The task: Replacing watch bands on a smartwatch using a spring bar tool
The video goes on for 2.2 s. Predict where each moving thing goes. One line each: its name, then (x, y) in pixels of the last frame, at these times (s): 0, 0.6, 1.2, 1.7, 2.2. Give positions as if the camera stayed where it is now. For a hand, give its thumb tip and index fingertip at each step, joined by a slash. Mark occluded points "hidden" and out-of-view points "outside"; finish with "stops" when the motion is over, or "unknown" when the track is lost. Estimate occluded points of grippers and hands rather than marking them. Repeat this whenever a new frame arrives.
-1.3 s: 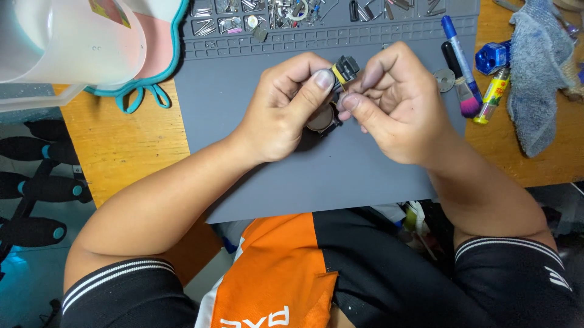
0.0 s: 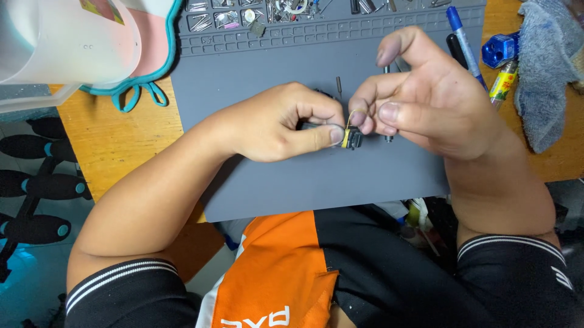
black watch with yellow-taped band: (330, 126) (334, 117) (327, 98) stops
thin yellow tape strip: (349, 123) (362, 103) (343, 88) (345, 84) (351, 101)
left hand: (343, 137)/(332, 147) (351, 116)/(346, 126) (335, 81)/(332, 96) (329, 75)/(341, 83) (333, 79)/(337, 97)
right hand: (379, 114)/(383, 67) (382, 104)/(388, 102) (349, 106)/(366, 112) (347, 100)/(365, 99) (362, 142)/(389, 137)

